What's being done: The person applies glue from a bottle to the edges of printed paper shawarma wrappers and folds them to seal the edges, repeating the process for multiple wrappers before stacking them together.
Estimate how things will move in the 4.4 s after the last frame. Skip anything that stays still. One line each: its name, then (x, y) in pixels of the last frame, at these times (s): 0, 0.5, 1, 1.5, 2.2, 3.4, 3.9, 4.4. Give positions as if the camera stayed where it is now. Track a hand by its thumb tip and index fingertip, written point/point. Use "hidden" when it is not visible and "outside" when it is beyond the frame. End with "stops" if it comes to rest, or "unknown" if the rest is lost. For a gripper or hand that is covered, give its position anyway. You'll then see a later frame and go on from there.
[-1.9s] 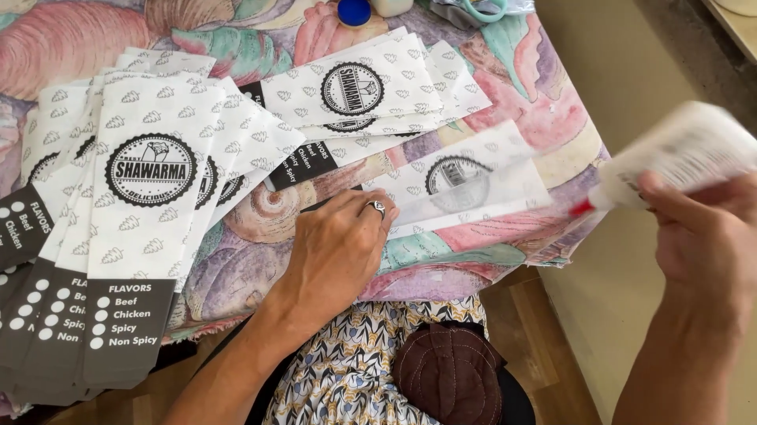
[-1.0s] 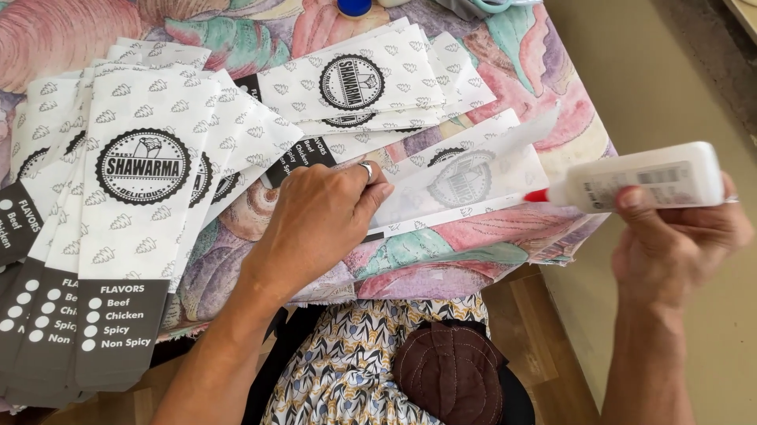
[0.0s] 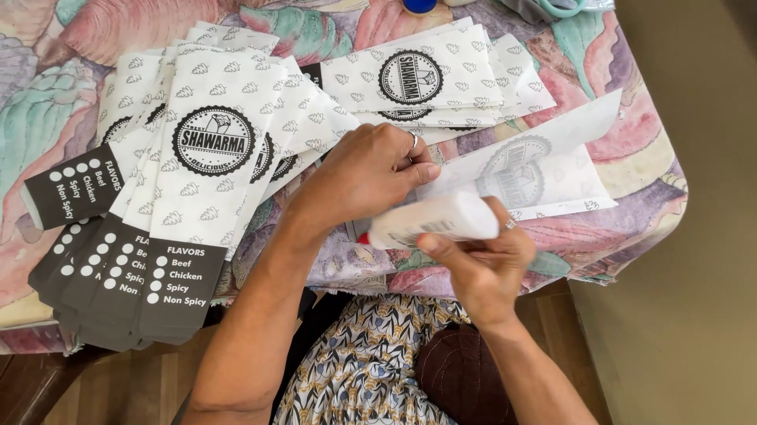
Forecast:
white glue bottle with red tip: (432, 221) (502, 269) (592, 259) (630, 168) (633, 160) (735, 201) (676, 224) (668, 223)
printed paper shawarma wrapper: (491, 187) (480, 187) (479, 188) (424, 243) (440, 123) (398, 80) stops
printed paper shawarma wrapper: (203, 189) (203, 189) (203, 189) (203, 189) (191, 177) (482, 191) (489, 192) (487, 196)
left hand: (431, 168)/(425, 186) (444, 257)/(446, 220) (429, 270)/(446, 220) (368, 279)/(358, 270) (132, 179)/(108, 176) (414, 213)/(417, 241) (440, 198)/(427, 209) (444, 188)/(427, 198)
right hand: (433, 243)/(452, 215) (498, 278)/(482, 234) (604, 259)/(582, 215) (618, 167)/(656, 133) (518, 163)/(479, 143) outside (640, 235)/(676, 232) (632, 233)/(675, 221)

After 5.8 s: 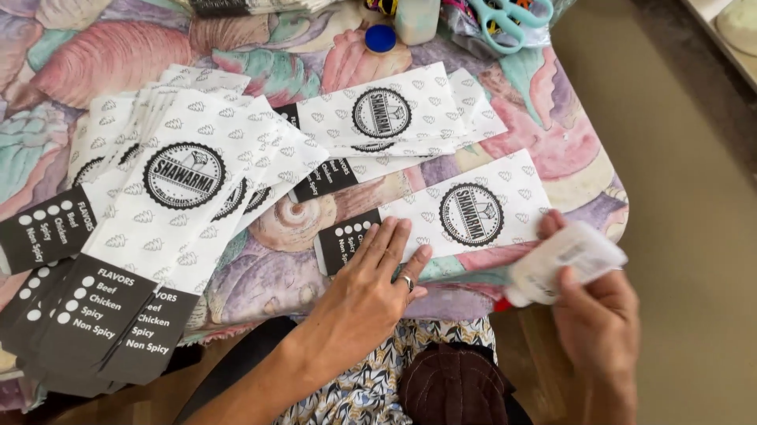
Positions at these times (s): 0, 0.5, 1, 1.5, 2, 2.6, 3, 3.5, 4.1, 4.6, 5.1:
white glue bottle with red tip: (564, 264) (579, 197) (564, 190) (564, 190) (731, 198) (696, 240) (654, 227) (617, 234) (399, 239) (588, 180) (597, 179)
printed paper shawarma wrapper: (440, 221) (418, 250) (360, 118) (360, 128) stops
printed paper shawarma wrapper: (157, 222) (157, 222) (157, 209) (444, 217) (442, 217) (443, 211) (443, 214) (445, 213) (451, 207) (444, 216) (437, 211)
left hand: (421, 297)/(424, 256) (390, 281)/(400, 271) (107, 227)/(72, 199) (394, 272)/(410, 245) (406, 258)/(404, 247) (422, 248)/(406, 237) (417, 203)/(390, 221) (412, 200)/(389, 202) (421, 189)/(401, 201) (396, 262)/(380, 264) (396, 260)/(393, 257)
right hand: (563, 276)/(561, 228) (580, 191)/(592, 172) (413, 155)/(385, 134) (563, 218)/(548, 198) (710, 214)/(727, 196) (678, 249)/(720, 227) (647, 240)/(686, 229) (614, 246)/(645, 240) (399, 253)/(421, 229) (603, 164)/(617, 150) (523, 237)/(519, 234)

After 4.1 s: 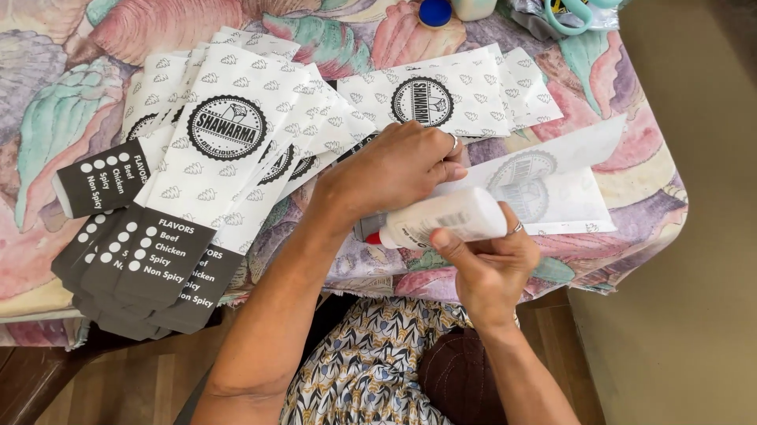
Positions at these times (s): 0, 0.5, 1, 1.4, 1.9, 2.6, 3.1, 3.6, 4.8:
white glue bottle with red tip: (440, 220) (643, 176) (656, 176) (656, 176) (656, 176) (656, 176) (656, 176) (656, 176) (726, 239)
printed paper shawarma wrapper: (494, 192) (485, 202) (479, 196) (482, 195) (478, 198) (479, 203) (487, 245) (478, 171) (407, 97)
printed paper shawarma wrapper: (203, 171) (203, 171) (203, 171) (203, 171) (203, 171) (203, 171) (203, 171) (211, 163) (488, 203)
left hand: (467, 171)/(443, 181) (432, 243)/(415, 244) (432, 242)/(429, 239) (440, 269)/(432, 232) (435, 266)/(436, 227) (477, 250)/(396, 173) (432, 281)/(447, 241) (166, 167)/(142, 147) (469, 211)/(447, 225)
right hand: (435, 236)/(460, 212) (661, 161)/(678, 147) (569, 230)/(565, 225) (568, 226)/(564, 221) (506, 220)/(497, 152) (518, 233)/(538, 141) (488, 164)/(481, 155) (572, 219)/(524, 188) (718, 252)/outside

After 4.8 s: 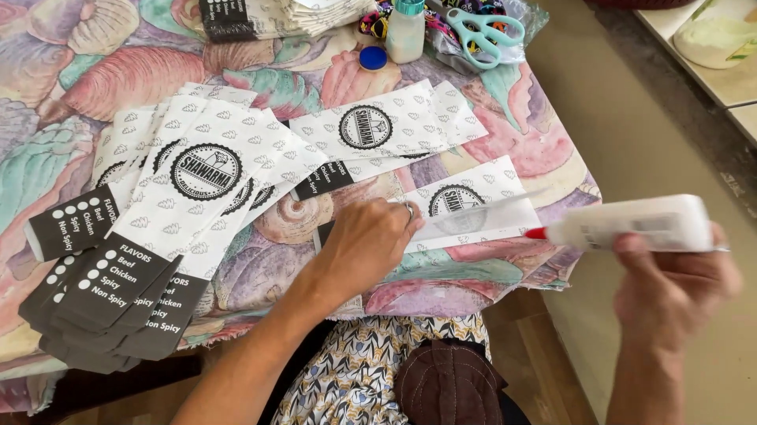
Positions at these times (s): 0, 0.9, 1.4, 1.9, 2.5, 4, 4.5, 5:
white glue bottle with red tip: (629, 226) (603, 221) (447, 239) (582, 177) (555, 170) stops
printed paper shawarma wrapper: (432, 216) (431, 217) (435, 216) (428, 217) (428, 212) (427, 209) (364, 259) (374, 140)
left hand: (417, 225)/(399, 239) (413, 197)/(401, 207) (412, 191)/(403, 205) (410, 264)/(412, 241) (410, 255)/(412, 245) (455, 261)/(401, 187) (354, 298)/(345, 271) (157, 205)/(126, 211)
right hand: (625, 237)/(673, 226) (599, 230)/(635, 226) (440, 254)/(465, 232) (587, 174)/(594, 185) (508, 239)/(501, 226) (453, 230)/(474, 148) (426, 143)/(444, 138) (417, 170)/(401, 154)

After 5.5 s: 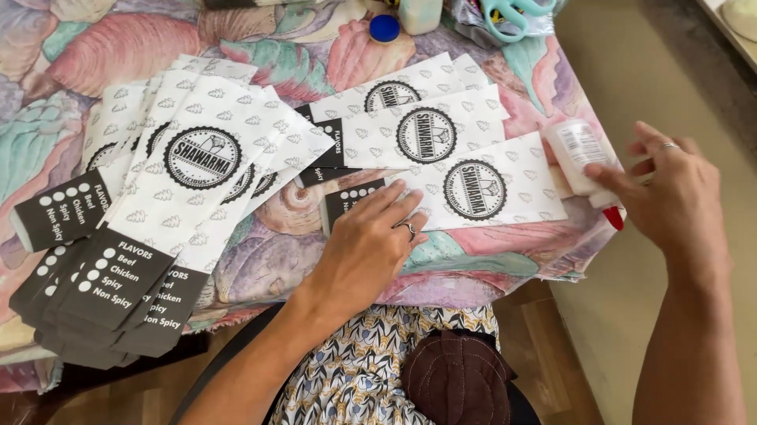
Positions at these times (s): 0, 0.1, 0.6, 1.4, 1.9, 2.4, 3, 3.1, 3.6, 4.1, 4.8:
white glue bottle with red tip: (583, 163) (584, 165) (691, 198) (581, 205) (409, 219) (594, 163) (578, 147) stops
left hand: (418, 244)/(419, 230) (423, 232)/(411, 235) (403, 209)/(394, 221) (408, 181)/(397, 185) (399, 171)/(405, 179) (386, 238)/(377, 238) (381, 241)/(365, 255) (383, 239)/(367, 253) (394, 252)/(394, 230) (456, 212)/(422, 157) (466, 275)/(445, 190)
right hand: (591, 172)/(639, 128) (588, 174)/(614, 144) (709, 204)/(739, 174) (570, 222)/(604, 197) (410, 231)/(433, 205) (598, 144)/(623, 138) (514, 219)/(510, 207) (515, 217)/(511, 207) (477, 190)/(476, 144) (488, 202)/(490, 136) (501, 234)/(495, 136)

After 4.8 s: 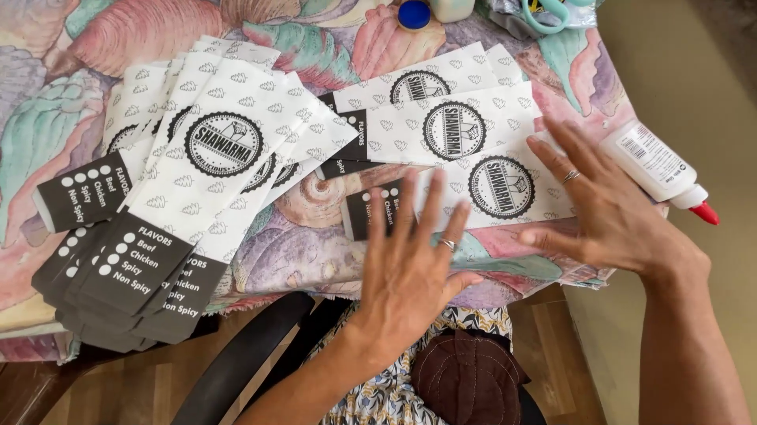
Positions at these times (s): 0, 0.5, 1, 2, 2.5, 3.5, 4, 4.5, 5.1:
white glue bottle with red tip: (655, 165) (655, 165) (655, 165) (661, 198) (633, 203) (651, 170) (630, 167) stops
printed paper shawarma wrapper: (467, 192) (436, 134) (407, 100) stops
printed paper shawarma wrapper: (193, 189) (197, 179) (481, 191) (476, 192) (478, 193) (473, 200) (456, 198) stops
left hand: (484, 281)/(469, 192) (157, 164)/(105, 141) (406, 242)/(416, 238) (427, 186)/(420, 191) (430, 185)/(420, 191) (429, 246)/(429, 235) (396, 232)/(385, 244) (397, 227)/(381, 244) (409, 235)/(396, 232)
right hand: (527, 242)/(527, 138) (477, 167)/(468, 162) (615, 172)/(608, 166) (629, 215)/(675, 212) (603, 218)/(641, 209) (647, 156)/(667, 149) (545, 245)/(543, 237) (547, 244)/(545, 246) (497, 237)/(505, 151)

